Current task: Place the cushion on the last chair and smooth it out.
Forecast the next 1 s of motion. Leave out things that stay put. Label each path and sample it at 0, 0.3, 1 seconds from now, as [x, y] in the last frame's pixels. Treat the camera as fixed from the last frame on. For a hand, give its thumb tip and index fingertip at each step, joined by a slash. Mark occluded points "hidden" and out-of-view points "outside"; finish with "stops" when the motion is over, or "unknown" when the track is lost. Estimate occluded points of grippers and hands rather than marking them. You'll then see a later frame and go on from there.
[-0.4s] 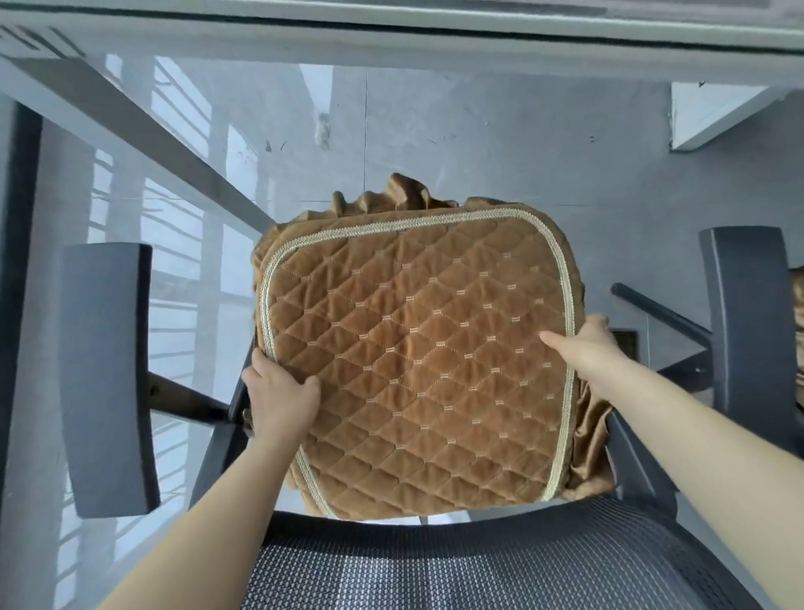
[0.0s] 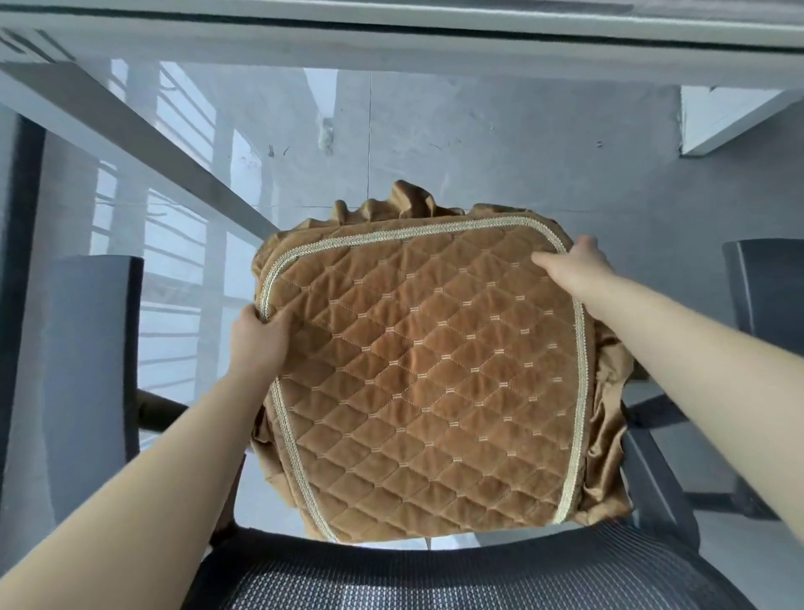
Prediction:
left hand: [286, 312]/[268, 319] [285, 287]/[270, 294] [287, 291]/[291, 296]
right hand: [537, 250]/[582, 243] [538, 225]/[559, 235] [551, 242]/[557, 260]

